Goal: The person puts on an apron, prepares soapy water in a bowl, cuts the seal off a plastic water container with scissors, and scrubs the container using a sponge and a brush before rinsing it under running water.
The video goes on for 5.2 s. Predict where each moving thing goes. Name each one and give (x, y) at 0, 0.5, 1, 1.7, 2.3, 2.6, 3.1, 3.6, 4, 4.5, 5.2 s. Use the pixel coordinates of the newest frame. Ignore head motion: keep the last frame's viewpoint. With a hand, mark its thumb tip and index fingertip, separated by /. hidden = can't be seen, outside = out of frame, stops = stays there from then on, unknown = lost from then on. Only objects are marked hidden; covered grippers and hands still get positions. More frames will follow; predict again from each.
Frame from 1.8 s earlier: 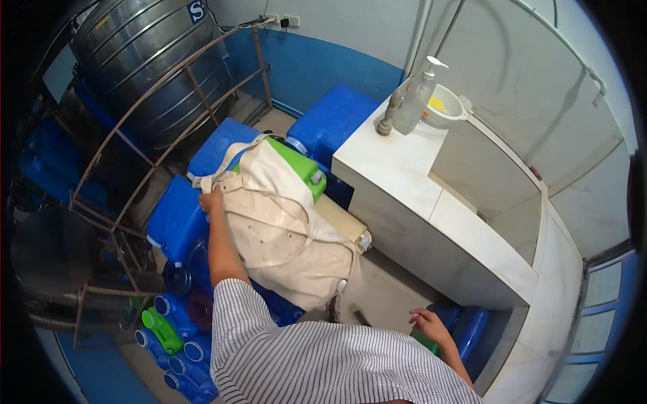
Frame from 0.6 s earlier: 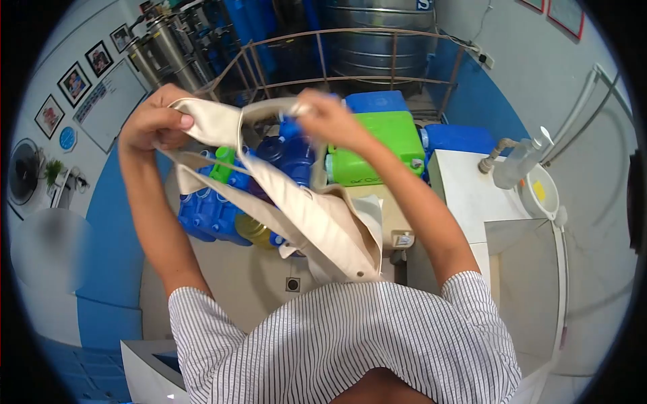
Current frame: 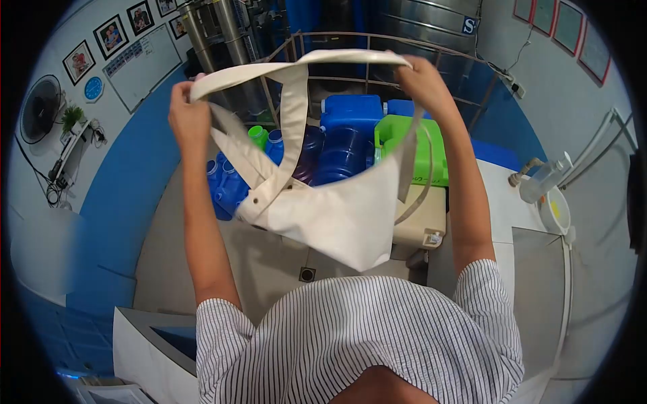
beige apron: (329, 212) (291, 218) (322, 227) (272, 239) (267, 172) (267, 48) (364, 229) (454, 280) (408, 309) (433, 301) (511, 287)
left hand: (204, 91)/(203, 88) (232, 108)/(228, 91) (243, 171)/(261, 173) unknown
right hand: (399, 65)/(401, 69) (368, 89)/(380, 87) (387, 142)/(379, 169) unknown

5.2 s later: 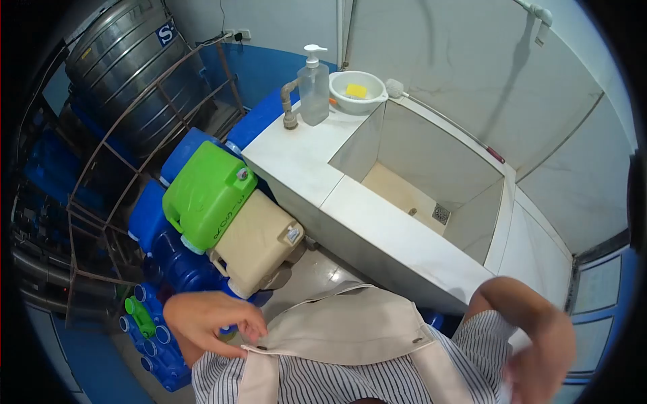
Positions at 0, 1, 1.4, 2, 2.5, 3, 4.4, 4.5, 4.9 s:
white plastic bowl: (357, 91) (357, 91) (357, 91) (357, 91) (375, 95) (434, 99) (398, 102) (384, 96) (357, 80)
yellow sponge: (356, 91) (356, 91) (355, 85) (327, 123) (331, 131) stops
blue and white scrub brush: hidden (351, 81) (346, 90) (318, 135) (335, 146) stops
left hand: (246, 351)/(262, 331) (296, 49)/(299, 51) (325, 71)/(328, 74) (325, 79)/(329, 79) (329, 67)/(331, 71) (330, 65)/(333, 69) (315, 63)/(317, 64) (302, 51)/(304, 50) (322, 88)/(299, 70)
right hand: (488, 338)/(476, 343) (372, 90)/(371, 83) (350, 101)/(349, 87) (328, 132)/(333, 115) (394, 102)/(404, 104) (445, 112)/(458, 118) (412, 114)/(424, 116) (398, 107)/(410, 109) (364, 85)/(379, 76)

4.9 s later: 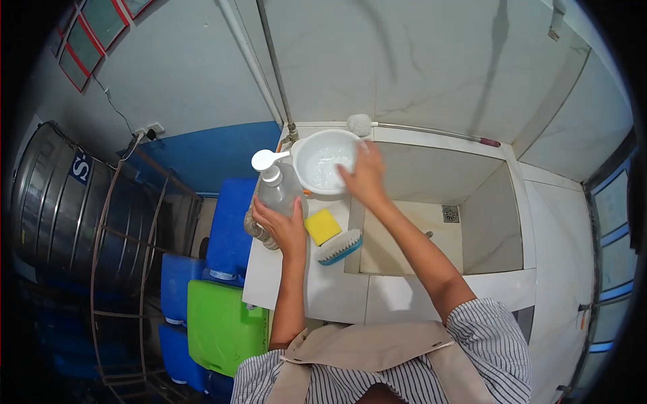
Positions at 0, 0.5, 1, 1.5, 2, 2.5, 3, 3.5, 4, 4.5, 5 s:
white plastic bowl: (330, 162) (346, 161) (346, 161) (346, 161) (346, 161) (346, 161) (346, 161) (346, 161) (346, 161) (346, 161) (354, 161)
clear soap bottle: (280, 197) (295, 198) (307, 207) (292, 219) (288, 208) (284, 204) (286, 193) (285, 193) (285, 191) (298, 120) (301, 103)
white dispenser pump: (267, 164) (307, 105) (331, 107) (357, 86) (351, 101) (350, 103) (338, 108) (346, 99) (346, 104) (293, 40) (304, 69)
left hand: (295, 203)/(252, 198) (307, 185)/(281, 149) (323, 184)/(310, 151) (310, 190)/(310, 171) (317, 183)/(305, 166) (313, 179)/(299, 161) (315, 165)/(300, 148) (317, 165)/(300, 149) (320, 163)/(297, 141) (315, 96)/(279, 81) (321, 99)/(294, 89)
right hand: (344, 168)/(359, 147) (299, 139)/(300, 125) (333, 108)/(330, 113) (358, 85)/(349, 82) (347, 99)/(344, 101) (345, 102)/(343, 106) (332, 106)/(332, 112) (341, 98)/(340, 104) (341, 101)/(340, 108) (355, 116)/(373, 111) (377, 175)/(375, 171)

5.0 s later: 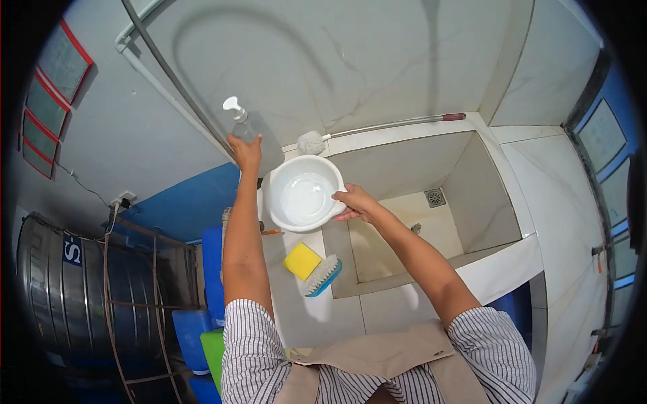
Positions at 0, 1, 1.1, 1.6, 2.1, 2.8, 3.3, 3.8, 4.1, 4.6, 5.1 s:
white plastic bowl: (305, 193) (400, 157) (400, 157) (400, 165) (407, 161) (406, 162) (400, 163) (402, 167) (401, 160) (405, 158) (406, 157)
left hand: (260, 133)/(231, 132) (239, 180)/(234, 195) (240, 181)/(233, 196) (237, 183)/(230, 194) (235, 181)/(229, 190) (233, 178)/(228, 181) (226, 178)/(229, 182) (226, 176)/(229, 181) (228, 176)/(228, 180) (388, 177)/(382, 169) (378, 171)/(375, 167)
right hand: (336, 197)/(334, 191) (425, 176)/(424, 170) (424, 177)/(424, 170) (424, 185)/(424, 178) (429, 179)/(428, 173) (428, 180)/(426, 175) (420, 178)/(419, 175) (421, 182)/(422, 178) (423, 177)/(422, 172) (431, 173)/(427, 169) (428, 176)/(422, 169)

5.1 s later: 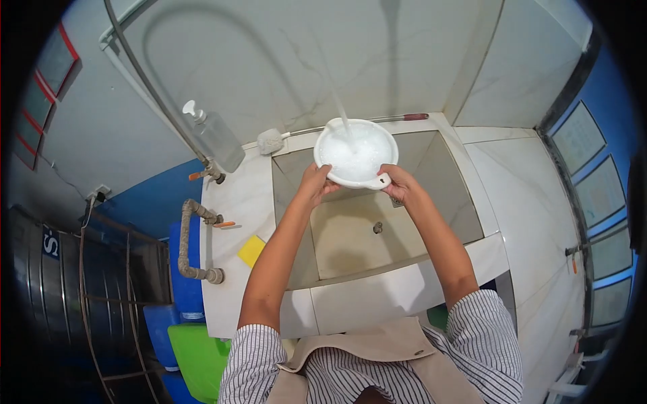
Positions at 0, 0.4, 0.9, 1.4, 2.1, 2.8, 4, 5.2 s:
white plastic bowl: (356, 154) (360, 154) (355, 149) (348, 150) (273, 181) (244, 185) hidden (241, 186)
left hand: (327, 166)/(326, 163) (200, 173)/(198, 174) (197, 179)/(198, 180) (197, 178)/(198, 178) (203, 183)/(203, 182) (235, 174)/(230, 164) (557, 399)/(559, 398) unknown
right hand: (377, 171)/(374, 166) (379, 173)/(378, 167) (375, 168)/(373, 164) (367, 168)/(365, 163) (289, 193)/(287, 187) (264, 186)/(272, 191) unknown

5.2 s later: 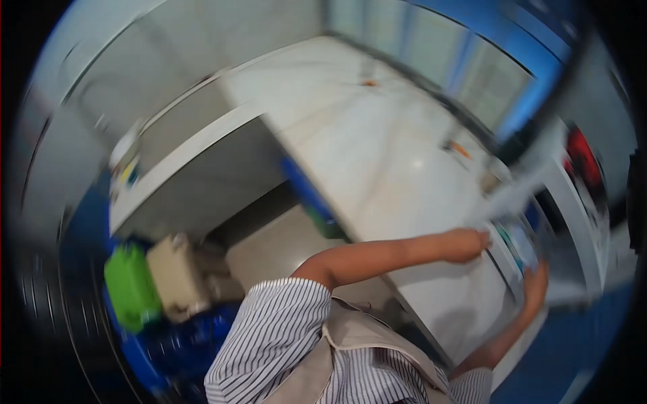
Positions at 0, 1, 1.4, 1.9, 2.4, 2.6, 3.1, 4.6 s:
yellow sponge: (125, 175) (125, 175) (125, 175) (125, 175) (125, 175) (125, 175) (125, 175) (115, 152)
green plastic water container: (131, 287) (134, 292) (137, 298) (97, 261) (169, 109) (187, 133) (188, 137) (177, 139)
left hand: (475, 256)/(487, 243) (142, 323)/(138, 318) (145, 325)/(139, 318) (41, 258)/(37, 249) (119, 112)/(116, 109) (153, 118)/(151, 116) (156, 134)/(153, 133) (150, 132)/(149, 129)
right hand: (527, 265)/(539, 251) (194, 255)/(193, 247) (186, 258)/(187, 254) (173, 201)/(173, 194) (197, 90)/(199, 89) (187, 88)/(189, 87) (127, 172)/(125, 170) (116, 151)/(112, 150)

